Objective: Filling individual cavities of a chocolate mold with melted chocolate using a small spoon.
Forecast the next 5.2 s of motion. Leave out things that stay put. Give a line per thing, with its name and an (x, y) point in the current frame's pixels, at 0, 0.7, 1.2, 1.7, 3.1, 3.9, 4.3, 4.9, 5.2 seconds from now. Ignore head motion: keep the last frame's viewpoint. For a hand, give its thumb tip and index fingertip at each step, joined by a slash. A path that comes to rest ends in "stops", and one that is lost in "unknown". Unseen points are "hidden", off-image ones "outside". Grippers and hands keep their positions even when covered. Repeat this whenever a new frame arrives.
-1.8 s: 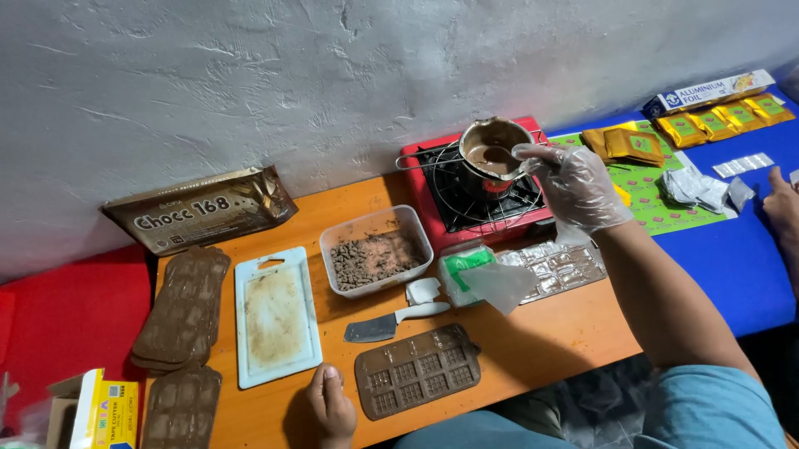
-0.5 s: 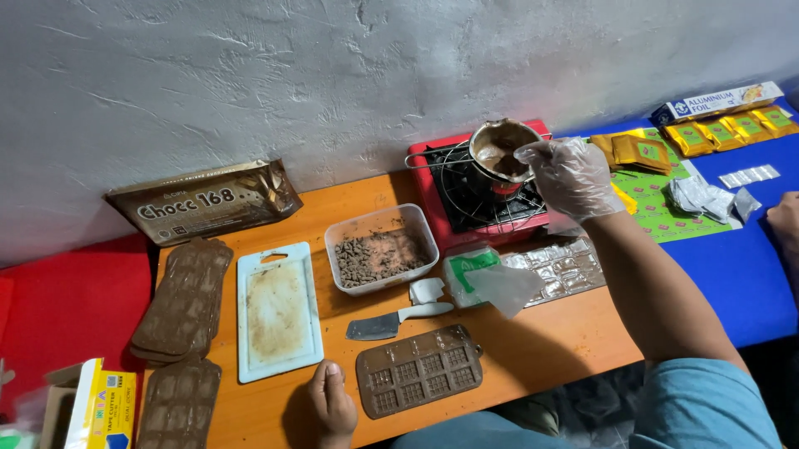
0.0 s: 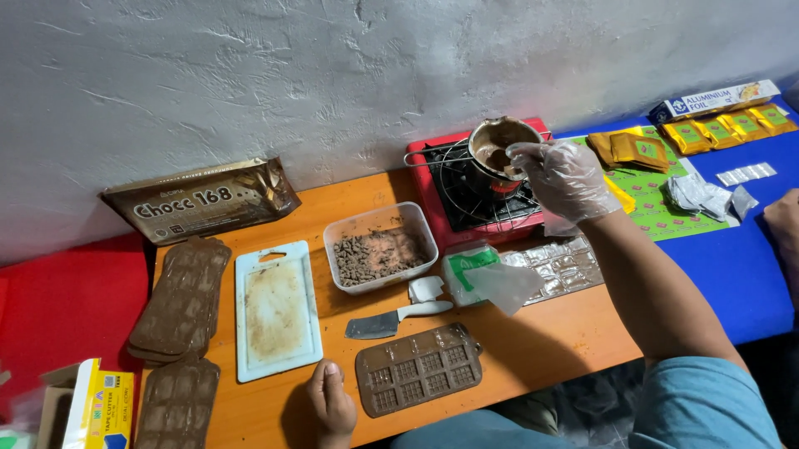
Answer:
small metal spoon: (509, 162) (514, 160) (516, 161) (516, 158) (524, 144) (506, 159) (511, 158) (522, 151) (521, 152)
right hand: (519, 158)/(515, 154) (527, 157)/(522, 154) (529, 159)/(523, 157) (527, 153)/(523, 153) (539, 138)/(528, 133) (520, 151)/(516, 154) (522, 154)/(519, 153) (539, 143)/(532, 139) (540, 143)/(534, 144)

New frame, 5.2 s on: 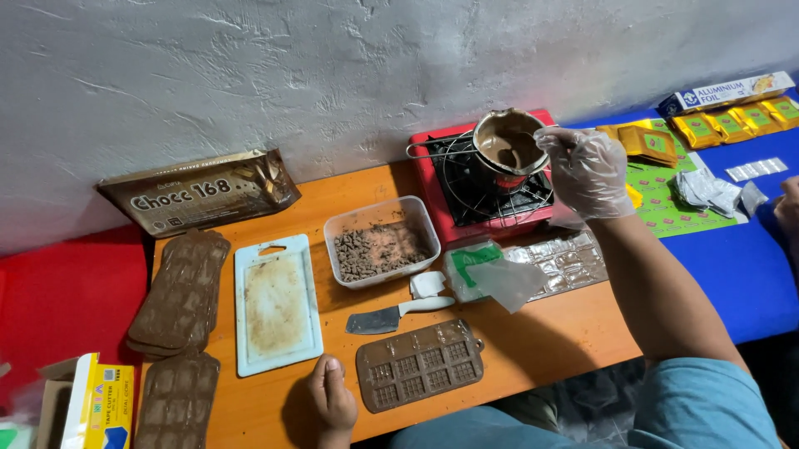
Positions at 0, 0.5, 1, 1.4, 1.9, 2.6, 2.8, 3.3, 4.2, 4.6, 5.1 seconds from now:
small metal spoon: (528, 146) (527, 145) (536, 118) (515, 153) (521, 152) (529, 149) (536, 148) (538, 153) (547, 148) (548, 194) (455, 349)
right hand: (548, 137)/(542, 137) (536, 137)/(534, 138) (561, 124)/(550, 119) (532, 151)/(524, 150) (538, 141)/(530, 140) (551, 134)/(547, 136) (573, 130)/(564, 136) (570, 135)/(563, 140) (592, 141)/(586, 146) (610, 200)/(599, 202) (505, 335)/(497, 342)

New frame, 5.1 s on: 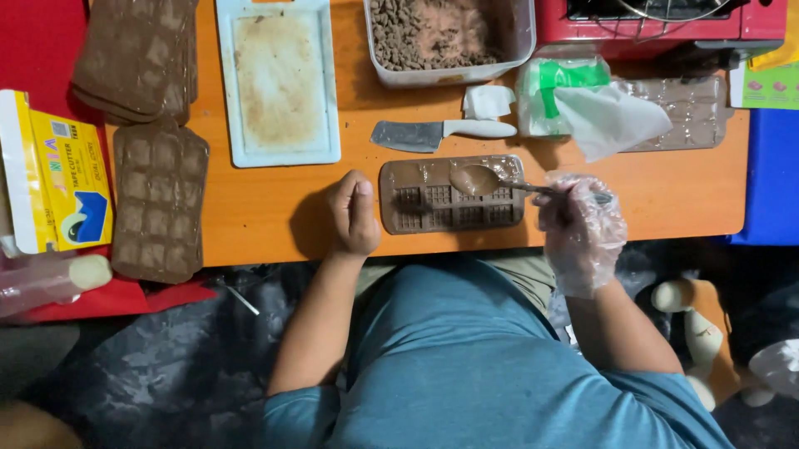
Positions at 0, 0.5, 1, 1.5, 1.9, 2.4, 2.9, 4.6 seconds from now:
small metal spoon: (512, 186) (450, 207) (440, 208) (437, 208) (438, 207) (450, 206) (454, 210) (442, 214)
left hand: (364, 182)/(363, 200) (349, 183)/(355, 201) stops
right hand: (588, 182)/(573, 188) (486, 224)/(477, 219) (474, 228)/(465, 221) (464, 232)/(461, 225) (470, 230)/(460, 222) (480, 228)/(474, 225) (486, 229)/(481, 229) (470, 236)/(466, 231)

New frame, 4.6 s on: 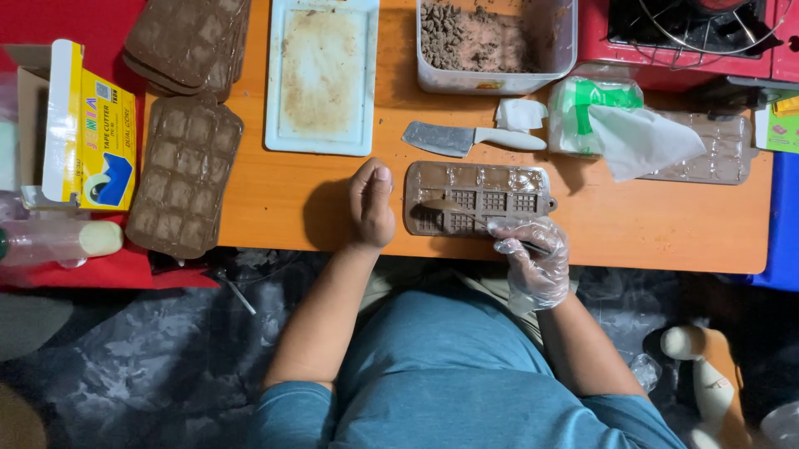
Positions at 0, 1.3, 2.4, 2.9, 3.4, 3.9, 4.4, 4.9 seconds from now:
small metal spoon: (472, 215) (485, 216) (493, 217) (495, 218) (496, 223) (513, 208) outside outside
right hand: (498, 240)/(495, 234) (515, 236)/(513, 237) (525, 239)/(524, 236) (527, 236)/(526, 240) (528, 240)/(531, 245) (559, 206)/(547, 209) outside outside

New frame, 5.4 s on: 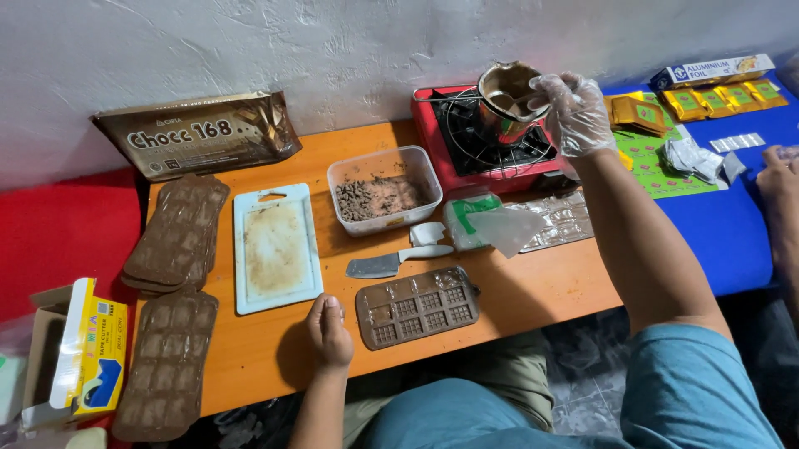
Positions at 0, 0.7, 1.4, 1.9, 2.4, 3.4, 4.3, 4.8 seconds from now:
small metal spoon: (527, 96) (532, 96) (557, 89) (564, 74) (549, 93) (511, 160) (412, 310) (413, 311)
right hand: (540, 77)/(538, 76) (570, 84)/(564, 85) (593, 78)/(589, 83) (620, 73)/(611, 77) (592, 85)/(585, 86) (576, 148)/(554, 157) (447, 320)/(440, 318) (449, 320)/(442, 318)

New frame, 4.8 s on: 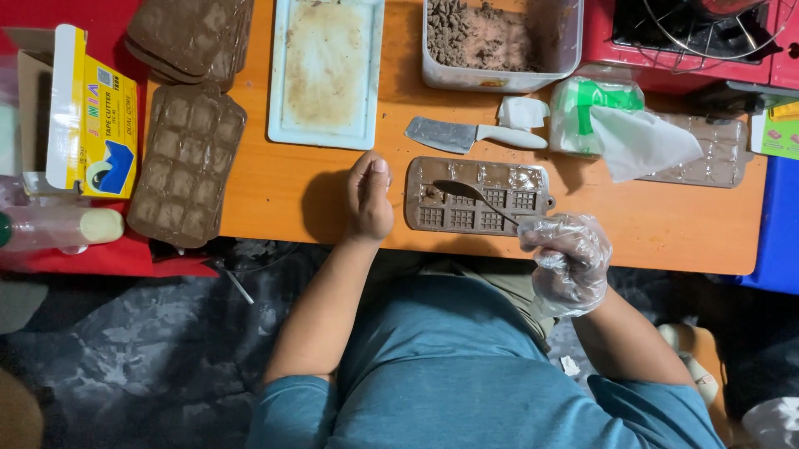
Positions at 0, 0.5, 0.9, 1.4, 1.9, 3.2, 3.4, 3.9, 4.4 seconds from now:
small metal spoon: (498, 211) (474, 209) (478, 206) (475, 204) (469, 201) (479, 215) (488, 215) (492, 215) (485, 212)
right hand: (541, 239)/(533, 233) (508, 230)/(505, 236) (517, 229)/(509, 230) (519, 228)/(506, 229) (512, 228)/(500, 226) (513, 235)/(508, 238) (520, 231)/(520, 234) (528, 235)/(521, 234) (520, 237)/(506, 232)

